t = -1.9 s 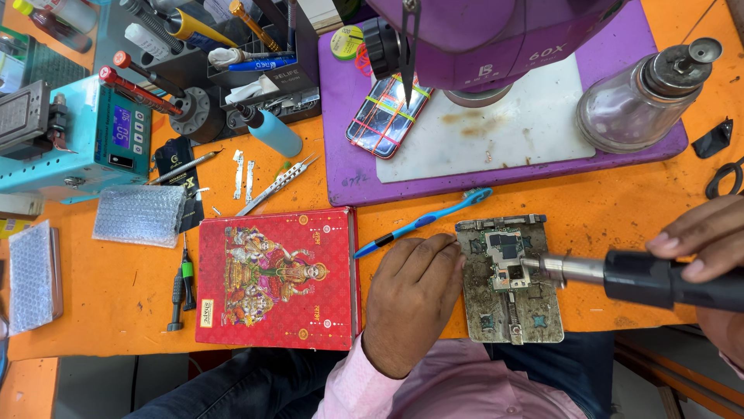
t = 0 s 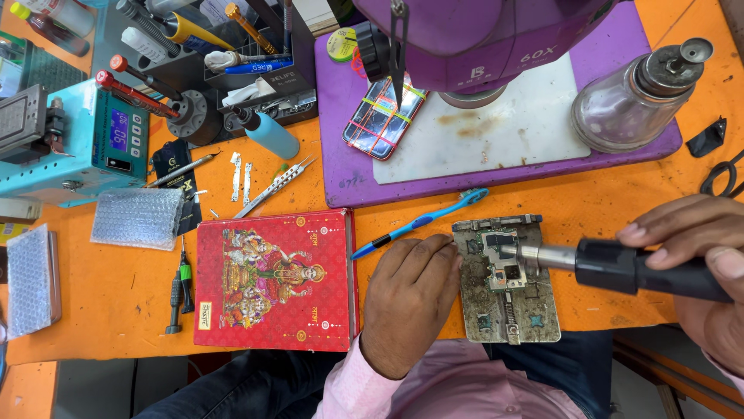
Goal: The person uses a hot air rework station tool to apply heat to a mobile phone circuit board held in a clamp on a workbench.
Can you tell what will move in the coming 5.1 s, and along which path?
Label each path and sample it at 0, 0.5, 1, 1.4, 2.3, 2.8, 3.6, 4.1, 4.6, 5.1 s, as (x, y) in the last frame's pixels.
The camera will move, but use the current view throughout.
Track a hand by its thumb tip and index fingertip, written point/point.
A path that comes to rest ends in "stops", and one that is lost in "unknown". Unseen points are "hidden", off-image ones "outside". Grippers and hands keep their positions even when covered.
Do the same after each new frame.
black hot air gun with metal nozzle: (609, 265) (595, 257) (605, 258) (608, 273) (630, 284) (633, 276) (633, 273) (626, 259) (640, 261) (639, 259)
right hand: (716, 243)/(663, 259) (684, 244)/(644, 256) (708, 242)/(658, 260) (714, 248)/(662, 271) (731, 257)/(677, 274) (741, 239)/(684, 267) (701, 280)/(685, 268) (732, 258)/(685, 268) (733, 290)/(699, 270) outside/(698, 266)

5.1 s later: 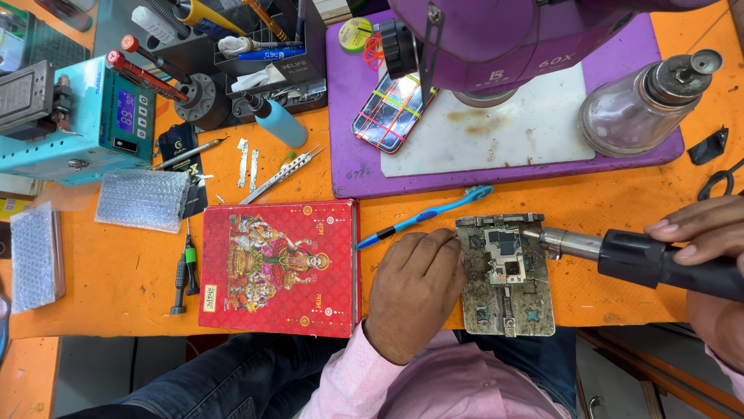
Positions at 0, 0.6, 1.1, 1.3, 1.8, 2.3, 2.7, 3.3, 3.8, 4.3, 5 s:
black hot air gun with metal nozzle: (634, 258) (637, 269) (629, 265) (621, 255) (612, 258) (611, 260) (612, 275) (600, 269) (604, 287) (611, 288) (618, 272)
right hand: (737, 263)/(689, 266) (736, 255)/(689, 264) (739, 247)/(687, 267) (735, 249)/(682, 266) (719, 257)/(668, 266) (717, 259)/(669, 272) (706, 265)/(660, 272) (690, 268)/(648, 275) (701, 272)/(647, 279) (703, 264)/(652, 276) (722, 254)/(671, 271)

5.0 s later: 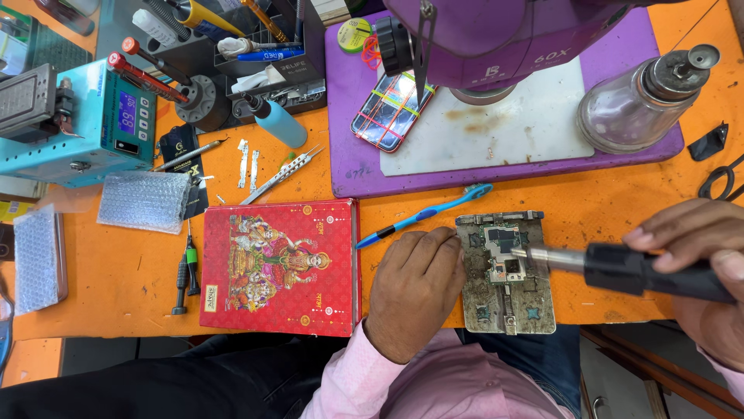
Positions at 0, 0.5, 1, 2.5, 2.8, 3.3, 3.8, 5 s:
black hot air gun with metal nozzle: (618, 269) (628, 258) (629, 253) (641, 275) (640, 286) (636, 281) (636, 282) (620, 264)
right hand: (723, 249)/(671, 267) (742, 240)/(686, 257) outside/(688, 260) (729, 264)/(689, 268) (729, 267)/(685, 269) (740, 251)/(687, 270) (741, 265)/(678, 277) (727, 268)/(667, 278)

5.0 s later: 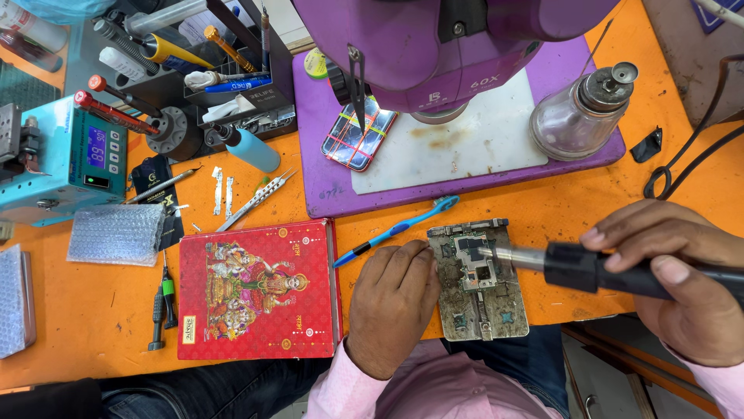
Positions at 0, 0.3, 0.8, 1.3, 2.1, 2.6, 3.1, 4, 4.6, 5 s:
black hot air gun with metal nozzle: (578, 267) (580, 266) (573, 269) (573, 278) (563, 281) (560, 278) (567, 273) (575, 250) (593, 272) (582, 253)
right hand: (668, 264)/(620, 276) (673, 261)/(622, 273) (662, 260)/(616, 270) (656, 264)/(613, 275) (640, 261)/(599, 274) (634, 263)/(597, 269) (635, 259)/(605, 269) (666, 245)/(633, 264) (680, 237)/(641, 266) (676, 238)/(639, 265)

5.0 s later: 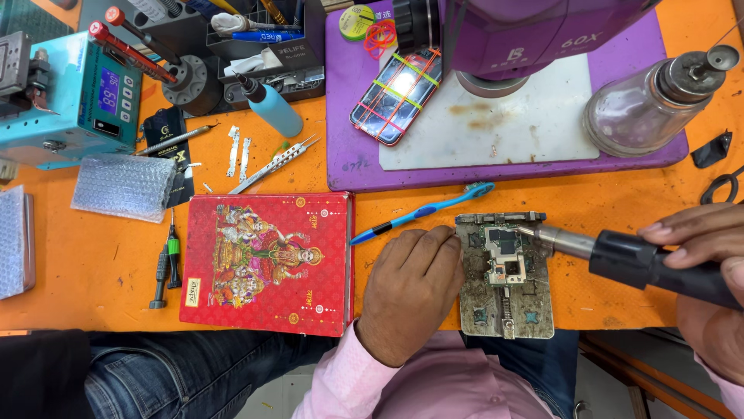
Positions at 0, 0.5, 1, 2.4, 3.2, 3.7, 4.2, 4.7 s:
black hot air gun with metal nozzle: (624, 260) (631, 267) (632, 263) (635, 276) (638, 275) (631, 282) (630, 282) (617, 287)
right hand: (743, 256)/(688, 280) (737, 267)/(691, 281) outside/(693, 282) (727, 267)/(687, 274) (724, 311)/(689, 276) (731, 277)/(684, 276) (711, 279)/(678, 273) (725, 278)/(669, 283)

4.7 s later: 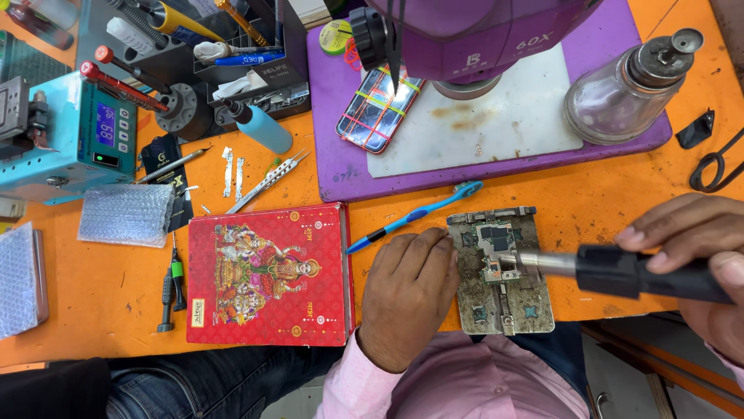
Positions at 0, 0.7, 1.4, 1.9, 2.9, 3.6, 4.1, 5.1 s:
black hot air gun with metal nozzle: (610, 271) (614, 275) (599, 267) (605, 273) (608, 269) (618, 264) (625, 256) (624, 258)
right hand: (715, 252)/(662, 263) (714, 250)/(655, 264) (690, 248)/(639, 258) (703, 247)/(648, 259) (708, 239)/(653, 256) (722, 233)/(668, 253) (740, 225)/(688, 252) (731, 238)/(674, 255)

